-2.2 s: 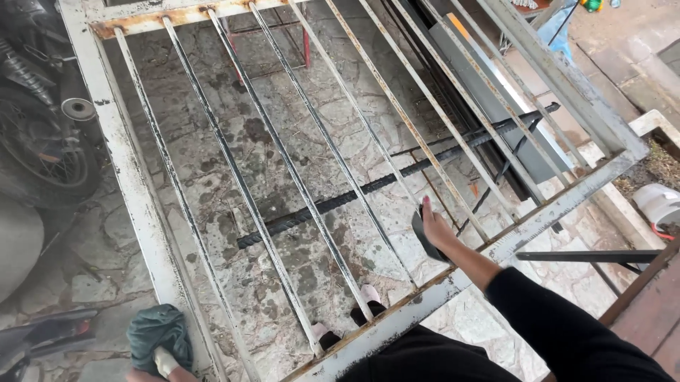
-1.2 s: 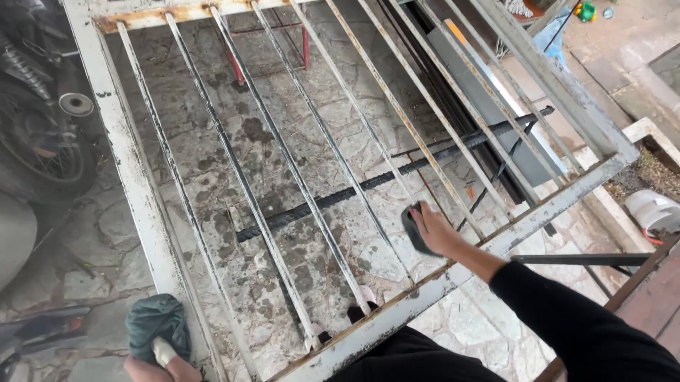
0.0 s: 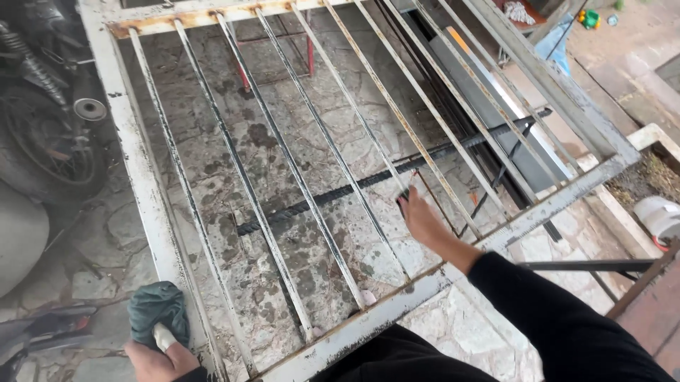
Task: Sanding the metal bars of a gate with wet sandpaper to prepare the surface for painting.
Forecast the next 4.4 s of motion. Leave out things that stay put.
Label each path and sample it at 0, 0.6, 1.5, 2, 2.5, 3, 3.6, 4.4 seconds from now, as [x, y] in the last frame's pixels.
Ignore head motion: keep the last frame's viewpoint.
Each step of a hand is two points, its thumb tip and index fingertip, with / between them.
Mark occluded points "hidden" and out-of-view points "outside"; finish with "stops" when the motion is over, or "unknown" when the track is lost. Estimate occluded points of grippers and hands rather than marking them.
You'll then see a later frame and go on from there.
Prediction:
dark sandpaper sheet: [405, 201] [398, 180] [351, 133] [339, 107] [356, 119] [337, 97] [347, 95] [340, 55]
green rag: [158, 311] [155, 311] [146, 321] [145, 326] [146, 325] [143, 333] [149, 327] [148, 318]
left hand: [157, 327]/[153, 344] [154, 328]/[150, 342] [150, 343]/[147, 360] [144, 340]/[143, 365] [146, 339]/[145, 360] [144, 349]/[138, 363] [152, 344]/[140, 346] [146, 333]/[121, 329]
right hand: [399, 203]/[406, 192] [393, 171]/[391, 160] [342, 128]/[337, 104] [329, 103]/[321, 85] [360, 87]/[335, 106] [330, 66]/[329, 81] [331, 114]/[328, 99] [317, 95]/[333, 97]

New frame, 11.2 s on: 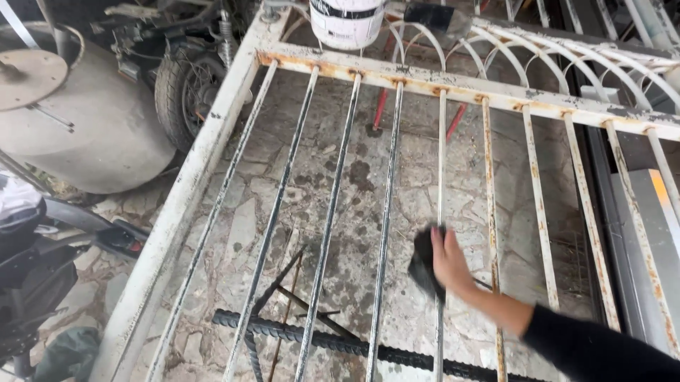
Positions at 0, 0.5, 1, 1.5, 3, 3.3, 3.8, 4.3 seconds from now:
dark sandpaper sheet: [425, 262] [425, 140] [426, 215] [427, 272] outside outside outside outside
green rag: hidden hidden hidden [77, 350] [91, 341] stops
right hand: [427, 228]/[434, 232] [432, 116]/[437, 121] [432, 185]/[431, 199] [438, 246]/[436, 249] outside outside outside outside

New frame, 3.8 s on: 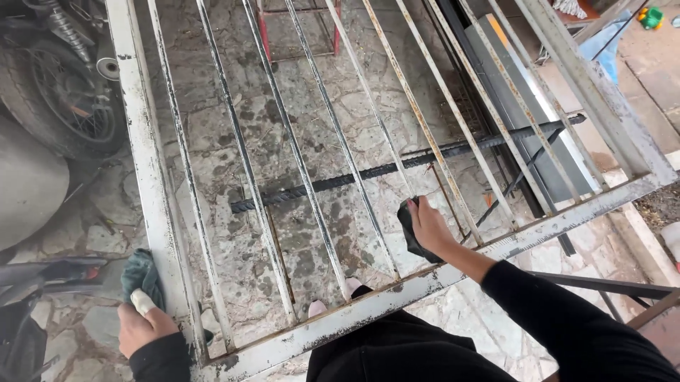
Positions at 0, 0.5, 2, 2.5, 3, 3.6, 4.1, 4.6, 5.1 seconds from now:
dark sandpaper sheet: [414, 229] [409, 209] [422, 229] [420, 234] [424, 232] [416, 227] [424, 239] [417, 240] [427, 235]
green rag: [140, 277] [141, 278] [141, 277] [137, 284] [136, 281] [133, 286] [136, 289] [133, 289] [130, 285]
left hand: [137, 296]/[145, 315] [132, 297]/[139, 311] [135, 295]/[142, 312] [129, 301]/[134, 315] [126, 302]/[133, 315] [125, 306]/[132, 317] [125, 309]/[137, 322] stops
right hand: [409, 202]/[412, 210] [407, 189]/[410, 200] [436, 197]/[408, 234] [455, 263]/[465, 236] [431, 228]/[432, 229] [425, 262]/[424, 246] [449, 278]/[446, 270] [462, 267]/[445, 269] [470, 263]/[437, 265]

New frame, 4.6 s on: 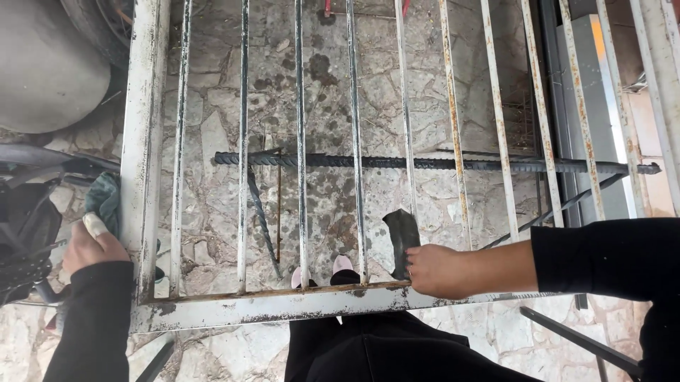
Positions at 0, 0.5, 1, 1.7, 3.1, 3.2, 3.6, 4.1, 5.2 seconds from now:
dark sandpaper sheet: [403, 241] [415, 239] [410, 238] [409, 232] [395, 236] [395, 239] [417, 221] [404, 190] [414, 207]
green rag: [103, 201] [101, 197] [100, 201] [103, 199] [114, 190] [115, 191] [113, 189] stops
left hand: [85, 218]/[96, 230] [88, 217]/[99, 233] [88, 217]/[99, 232] [86, 214]/[95, 230] [106, 207]/[109, 227] [107, 208]/[110, 229] [109, 209]/[112, 228] [108, 206]/[110, 225] [102, 207]/[108, 227]
right hand: [440, 284]/[422, 280] [450, 283]/[414, 273] [442, 279]/[415, 272] [431, 269]/[430, 270] [397, 215]/[415, 210] [392, 213]/[420, 208] [433, 180]/[431, 200] [427, 166]/[405, 188] [412, 199]/[437, 159]

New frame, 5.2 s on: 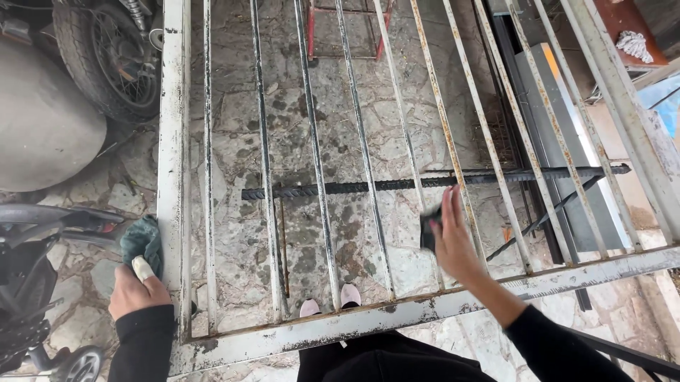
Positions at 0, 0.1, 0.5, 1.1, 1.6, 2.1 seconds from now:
dark sandpaper sheet: [430, 230] [421, 200] [386, 128] [394, 154] [388, 110] [401, 150]
left hand: [136, 261]/[139, 280] [134, 261]/[138, 280] [131, 261]/[136, 280] [131, 264]/[136, 278] [129, 268]/[135, 283] [128, 273]/[136, 292]
right hand: [427, 223]/[446, 185] [422, 191]/[443, 158] [383, 115]/[394, 87] [390, 158]/[393, 129] [385, 86]/[399, 75] [401, 118]/[398, 124]

